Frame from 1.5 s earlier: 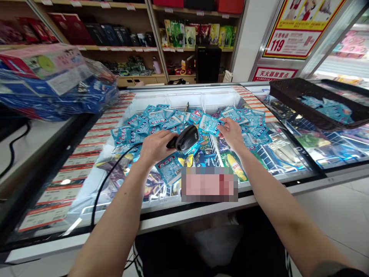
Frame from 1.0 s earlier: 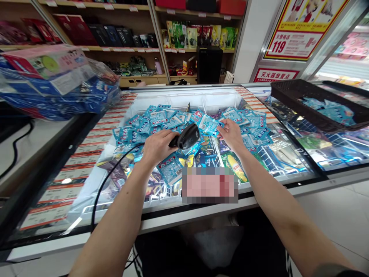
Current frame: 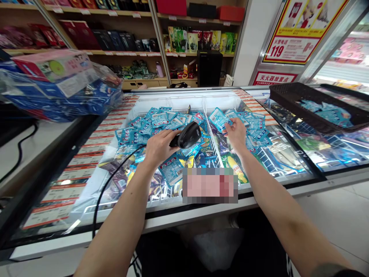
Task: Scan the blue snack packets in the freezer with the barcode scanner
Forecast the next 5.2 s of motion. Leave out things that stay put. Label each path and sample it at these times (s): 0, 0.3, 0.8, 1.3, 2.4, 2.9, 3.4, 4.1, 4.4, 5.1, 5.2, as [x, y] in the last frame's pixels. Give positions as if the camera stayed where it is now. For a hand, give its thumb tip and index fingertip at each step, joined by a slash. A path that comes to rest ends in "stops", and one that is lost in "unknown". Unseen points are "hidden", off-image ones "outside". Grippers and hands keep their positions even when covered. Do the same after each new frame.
black barcode scanner: [188, 136] [190, 137] [190, 136] [184, 135] [177, 131] [178, 132] [178, 132] [182, 135] [184, 136] [188, 139] [188, 139]
blue snack packet: [219, 120] [218, 122] [216, 121] [230, 119] hidden hidden hidden hidden hidden hidden hidden
blue snack packet: hidden hidden hidden hidden [203, 135] [203, 135] [204, 136] [208, 129] stops
left hand: [180, 145]/[181, 132] [181, 146]/[182, 135] [182, 145]/[183, 134] [177, 143]/[176, 133] [170, 140]/[169, 131] [171, 141]/[169, 132] [172, 141]/[170, 133] [175, 143]/[175, 134] [177, 145]/[176, 134] [181, 147]/[180, 137] [181, 147]/[180, 137]
right hand: [225, 124]/[227, 120] [225, 125]/[228, 120] [223, 124]/[226, 120] [235, 121]/[238, 117] [207, 141]/[205, 137] [223, 131]/[218, 127] [206, 145]/[204, 140] [213, 134]/[215, 126] [218, 129]/[217, 122] stops

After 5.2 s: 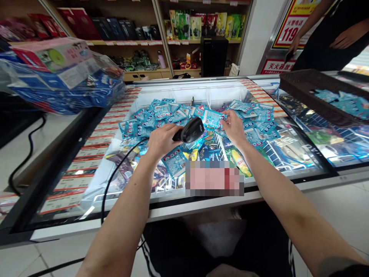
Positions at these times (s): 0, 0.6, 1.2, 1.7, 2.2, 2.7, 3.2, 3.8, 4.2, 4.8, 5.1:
black barcode scanner: [191, 131] [192, 131] [190, 130] [187, 128] [185, 127] [179, 122] [176, 122] [178, 121] [178, 122] [184, 126] [186, 127]
blue snack packet: [213, 119] [213, 120] [223, 117] [227, 123] [237, 117] [227, 121] [227, 121] [227, 121] [227, 121] hidden hidden
blue snack packet: [175, 162] [175, 162] [175, 162] [175, 162] [175, 162] [175, 162] [175, 162] [183, 156] [197, 142] [214, 119] [214, 118]
left hand: [184, 139]/[183, 129] [184, 139]/[183, 129] [183, 138]/[181, 128] [179, 136]/[179, 127] [177, 136]/[177, 127] [174, 132]/[171, 123] [172, 132]/[168, 123] [172, 131]/[169, 123] [173, 132]/[170, 123] [177, 135]/[175, 126] [178, 135]/[178, 126]
right hand: [222, 120]/[221, 113] [221, 119]/[221, 113] [230, 115]/[232, 108] [220, 133]/[223, 120] [231, 122]/[232, 115] [203, 139]/[199, 139] [183, 161]/[177, 152] [190, 145]/[193, 141] [203, 135]/[208, 135] [219, 121]/[225, 118] [219, 121]/[226, 118]

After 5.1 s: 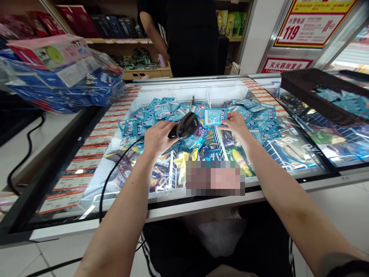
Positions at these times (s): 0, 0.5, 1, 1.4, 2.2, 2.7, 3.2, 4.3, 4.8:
black barcode scanner: [186, 126] [191, 129] [192, 130] [193, 130] [183, 124] [184, 125] [182, 124] stops
blue snack packet: [215, 117] [216, 115] [218, 113] [218, 112] [232, 115] [231, 114] [231, 114] [231, 114] hidden
blue snack packet: hidden hidden hidden hidden hidden hidden hidden [201, 129] [206, 115]
left hand: [178, 135]/[178, 126] [182, 138]/[182, 128] [183, 139]/[184, 129] [183, 138]/[184, 128] [176, 134]/[176, 121] [177, 134]/[177, 124] [175, 133]/[174, 124] stops
right hand: [220, 120]/[227, 117] [222, 119]/[229, 116] [224, 118]/[230, 115] [225, 117]/[231, 114] [228, 115]/[231, 112] [200, 170]/[194, 152] [196, 171]/[192, 150] [197, 136]/[206, 123] [212, 120]/[216, 116]

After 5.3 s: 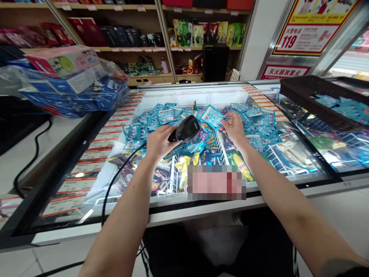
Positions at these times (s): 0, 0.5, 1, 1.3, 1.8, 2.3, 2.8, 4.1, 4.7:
black barcode scanner: [187, 129] [188, 131] [190, 132] [188, 130] [184, 128] [177, 124] [175, 122] [187, 132] [191, 133]
blue snack packet: [212, 118] [213, 119] [213, 118] [218, 117] [236, 109] [240, 116] [231, 120] hidden hidden
left hand: [179, 139]/[179, 129] [181, 140]/[181, 130] [181, 141]/[182, 130] [180, 140]/[180, 130] [177, 138]/[177, 129] [173, 134]/[169, 126] [172, 133]/[167, 124] [181, 140]/[180, 131] [183, 141]/[183, 134]
right hand: [220, 120]/[225, 117] [220, 120]/[224, 118] [221, 121]/[225, 118] [225, 119]/[229, 115] [244, 110]/[248, 107] [238, 118]/[245, 113] [206, 141]/[199, 130] [225, 121]/[226, 117] [224, 120]/[226, 116]

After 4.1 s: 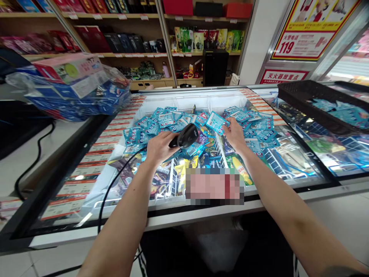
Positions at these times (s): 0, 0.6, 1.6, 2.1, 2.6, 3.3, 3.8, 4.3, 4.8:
black barcode scanner: [186, 136] [190, 137] [192, 137] [193, 137] [193, 139] [183, 131] [180, 132] [172, 129] [168, 132]
blue snack packet: [216, 123] [216, 124] [214, 125] [213, 125] [215, 122] [231, 119] [234, 117] hidden hidden
left hand: [179, 144]/[179, 135] [182, 145]/[182, 137] [185, 145]/[184, 135] [186, 144]/[185, 136] [186, 146]/[186, 137] [178, 141]/[176, 131] [175, 141]/[172, 132] [166, 140]/[164, 131] [162, 141]/[161, 134]
right hand: [223, 125]/[224, 121] [222, 124]/[224, 120] [221, 126]/[222, 123] [221, 127]/[222, 123] [223, 125]/[224, 121] [237, 120]/[240, 115] [226, 129]/[225, 124] [209, 140]/[202, 133] [200, 148]/[194, 145]

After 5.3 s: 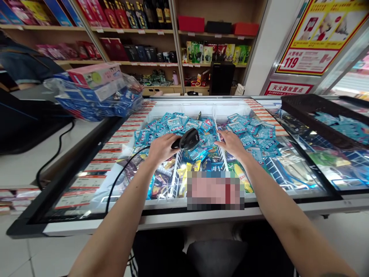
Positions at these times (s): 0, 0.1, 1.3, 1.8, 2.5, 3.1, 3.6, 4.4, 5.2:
black barcode scanner: [188, 140] [190, 136] [194, 140] [195, 141] [196, 141] [187, 135] [181, 131] [187, 135] [191, 139]
blue snack packet: [211, 139] [210, 138] [219, 131] [219, 131] [219, 130] [241, 124] [237, 123] hidden hidden
blue snack packet: hidden hidden hidden hidden hidden hidden hidden [205, 143] [220, 129]
left hand: [180, 147]/[181, 138] [182, 145]/[183, 137] [186, 148]/[186, 140] [187, 148]/[187, 140] [187, 149]/[188, 140] [181, 143]/[180, 133] [175, 141]/[174, 133] [180, 144]/[179, 136] [184, 147]/[184, 138]
right hand: [215, 142]/[216, 133] [215, 143]/[215, 132] [224, 133]/[224, 128] [225, 133]/[224, 128] [224, 133]/[224, 128] [248, 125]/[251, 120] [233, 132]/[235, 126] [213, 145]/[211, 134] [226, 132]/[227, 127]

